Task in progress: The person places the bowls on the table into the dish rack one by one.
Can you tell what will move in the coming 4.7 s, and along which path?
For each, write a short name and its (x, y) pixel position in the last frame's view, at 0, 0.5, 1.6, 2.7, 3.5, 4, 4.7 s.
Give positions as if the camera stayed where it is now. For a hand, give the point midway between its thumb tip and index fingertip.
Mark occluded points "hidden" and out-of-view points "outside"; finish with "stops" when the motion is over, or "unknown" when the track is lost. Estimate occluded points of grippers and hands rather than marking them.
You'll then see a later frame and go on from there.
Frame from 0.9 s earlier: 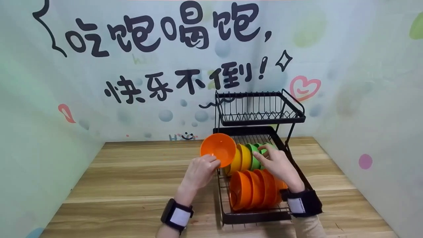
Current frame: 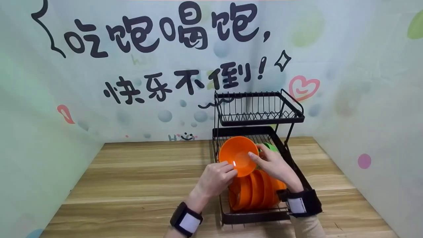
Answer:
orange plastic bowl: (239, 156) (242, 157) (275, 155) (287, 175) (286, 182) (286, 184) (286, 187)
left hand: (233, 168) (239, 169) (218, 179) stops
right hand: (249, 145) (249, 144) (277, 139) (281, 159) (280, 168) stops

